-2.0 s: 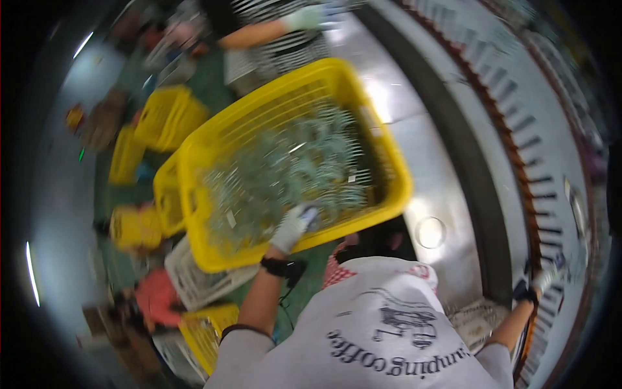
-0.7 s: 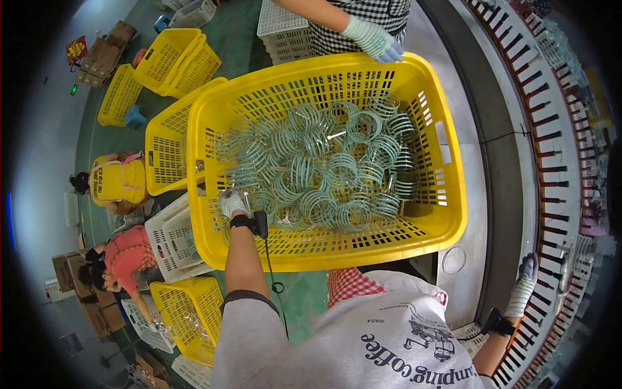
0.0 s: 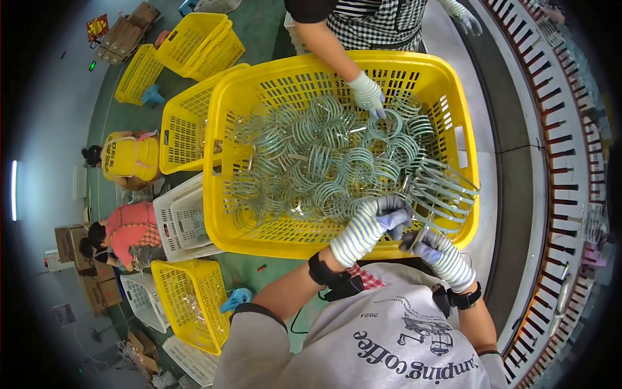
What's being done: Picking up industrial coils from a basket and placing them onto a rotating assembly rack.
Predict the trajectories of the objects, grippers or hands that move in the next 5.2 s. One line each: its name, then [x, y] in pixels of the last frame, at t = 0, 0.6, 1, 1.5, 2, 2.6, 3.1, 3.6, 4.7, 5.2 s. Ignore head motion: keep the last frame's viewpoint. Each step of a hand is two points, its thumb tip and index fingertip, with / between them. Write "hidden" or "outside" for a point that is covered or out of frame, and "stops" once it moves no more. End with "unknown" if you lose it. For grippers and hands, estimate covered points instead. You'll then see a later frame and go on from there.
pale green ring coil on metal stem: [442, 194] [529, 267] [508, 338] [534, 330] [545, 317] [518, 377] stops
pale green ring coil on metal stem: hidden hidden hidden hidden [344, 206] [422, 295] outside outside [541, 309] [541, 309]
left hand: [400, 208]/[405, 211] [274, 195]/[267, 182] [284, 181]/[277, 170] [283, 201]/[288, 195] [351, 255]/[366, 252] [435, 355]/[434, 348] [449, 365]/[455, 349] [419, 350]/[421, 339] [247, 276]/[248, 272] [257, 265]/[255, 261]
right hand: [420, 247]/[412, 234] [476, 272]/[473, 267] [494, 304]/[494, 299] [527, 309]/[526, 310] [527, 307]/[528, 307] [459, 355]/[470, 340] [464, 387]/[465, 382] [476, 375]/[475, 373] [479, 347]/[479, 341] [441, 365]/[445, 357]

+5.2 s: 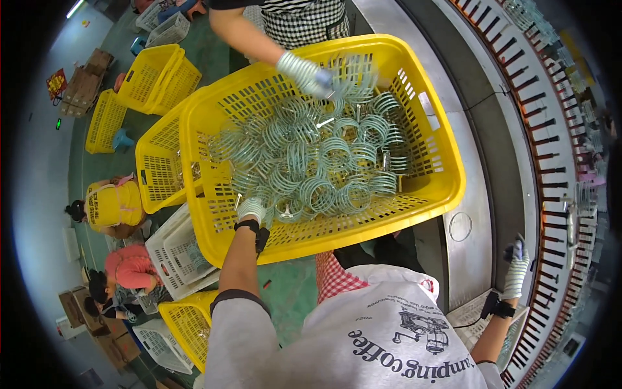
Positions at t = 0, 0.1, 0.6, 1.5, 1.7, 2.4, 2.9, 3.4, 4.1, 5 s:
pale green ring coil on metal stem: [255, 191] [253, 190] [362, 172] [551, 254] [554, 306] [566, 269] stops
pale green ring coil on metal stem: hidden hidden hidden hidden hidden [484, 242] [525, 310] [509, 339] [510, 377] outside
single pale green ring: hidden hidden hidden hidden hidden hidden [476, 273] [460, 274] [472, 341] [480, 373]
left hand: [257, 210]/[254, 208] [251, 205]/[248, 203] [328, 184]/[332, 183] [290, 156]/[288, 150] [283, 152]/[278, 144] [450, 229]/[442, 220] [481, 255]/[478, 252] [450, 278]/[453, 274] [459, 345]/[466, 344] [469, 380]/[472, 378]
right hand: [519, 241]/[517, 234] [512, 235]/[509, 228] [391, 225]/[393, 201] [509, 268]/[497, 260] [542, 278]/[538, 276] [549, 257]/[547, 259] [481, 291]/[481, 283] [475, 322]/[472, 316] [482, 345]/[480, 341] [466, 375]/[470, 367]

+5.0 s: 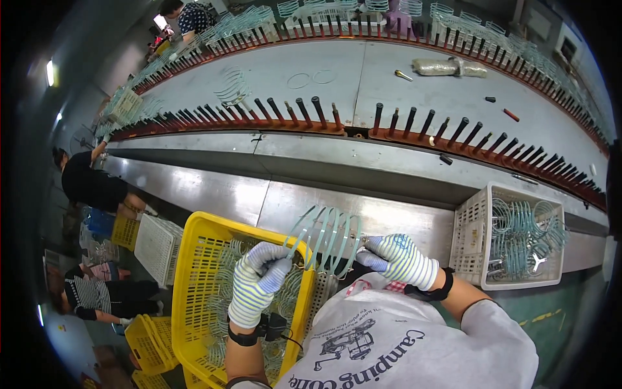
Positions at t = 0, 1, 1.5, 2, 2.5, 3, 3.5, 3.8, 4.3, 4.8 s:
pale green ring coil on metal stem: [330, 240] [496, 254] [524, 119] [465, 65] [420, 28] [329, 26] stops
single pale green ring: [302, 233] [401, 241] hidden hidden hidden hidden hidden hidden hidden hidden
pale green ring coil on metal stem: hidden hidden hidden hidden [342, 347] [334, 335] [332, 375] outside outside [434, 368]
pale green ring coil on metal stem: hidden hidden hidden hidden hidden hidden hidden hidden outside [543, 370]
left hand: [287, 264]/[287, 256] [405, 289]/[405, 271] [392, 316]/[380, 301] outside [353, 350]/[354, 347] [344, 336]/[342, 337] [340, 384]/[341, 382] outside outside [430, 380]/[423, 375]
right hand: [362, 259]/[357, 244] [441, 263]/[431, 254] [461, 127]/[455, 121] [435, 83]/[433, 74] [403, 54]/[405, 55] [396, 132]/[388, 125] [382, 322]/[361, 316] [354, 344]/[324, 340] [370, 362]/[353, 357] [452, 321]/[447, 308]

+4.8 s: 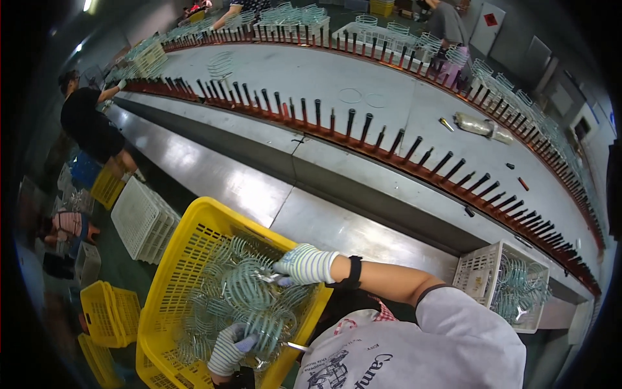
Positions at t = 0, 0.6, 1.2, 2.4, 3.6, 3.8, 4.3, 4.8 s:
pale green ring coil on metal stem: [264, 331] [376, 349] [429, 369] [568, 311] hidden hidden [548, 146] [568, 120]
pale green ring coil on metal stem: [248, 287] [424, 141] [397, 77] [434, 40] [434, 40] [434, 40] hidden hidden
left hand: [254, 336]/[254, 332] [316, 351]/[308, 343] [352, 379]/[338, 371] [455, 346]/[449, 334] [528, 360]/[531, 352] [533, 358]/[538, 346] outside [430, 373]/[422, 372]
right hand: [281, 283]/[283, 273] [386, 176]/[377, 165] [383, 107]/[384, 100] [475, 300]/[457, 301] [547, 316]/[535, 336] [554, 311]/[546, 327] [529, 173]/[529, 159] [557, 148]/[551, 144]

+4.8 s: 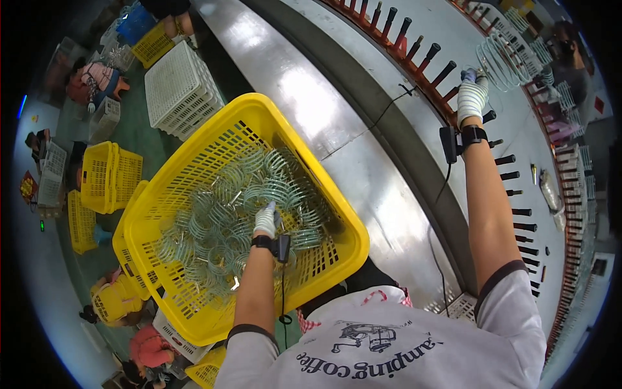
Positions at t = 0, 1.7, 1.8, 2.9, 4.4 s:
pale green ring coil on metal stem: [503, 60] outside outside hidden hidden
pale green ring coil on metal stem: [272, 194] [596, 222] [598, 231] [596, 263] [596, 263]
pale green ring coil on metal stem: hidden hidden hidden outside [567, 316]
left hand: [272, 202]/[273, 205] [272, 184]/[277, 184] [271, 185]/[275, 184] [404, 382]/[405, 376] [339, 341]/[336, 331]
right hand: [469, 70]/[471, 73] [558, 191]/[559, 185] [561, 195]/[562, 189] [444, 338]/[442, 331] [542, 313]/[544, 305]

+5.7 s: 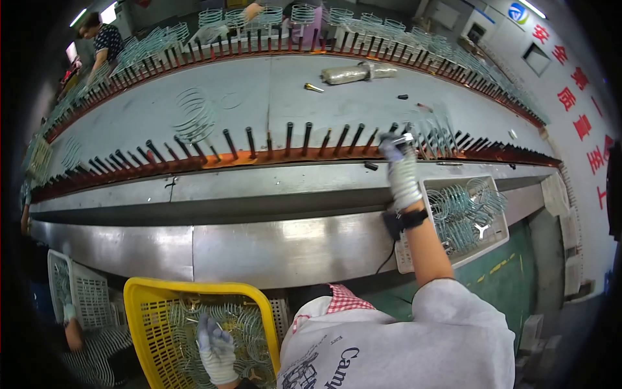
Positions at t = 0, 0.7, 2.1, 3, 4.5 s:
pale green ring coil on metal stem: [434, 134] [420, 106] [242, 98] stops
pale green ring coil on metal stem: hidden hidden [170, 359] [510, 237] [476, 112]
pale green ring coil on metal stem: hidden hidden hidden [275, 346] [483, 282]
left hand: [201, 330]/[202, 316] [213, 346]/[214, 341] [203, 369]/[207, 364] [271, 360]/[268, 364] [499, 292]/[484, 298]
right hand: [389, 142]/[386, 135] [400, 126]/[401, 121] [246, 335]/[231, 316] [467, 255]/[451, 252] [485, 263]/[475, 251]

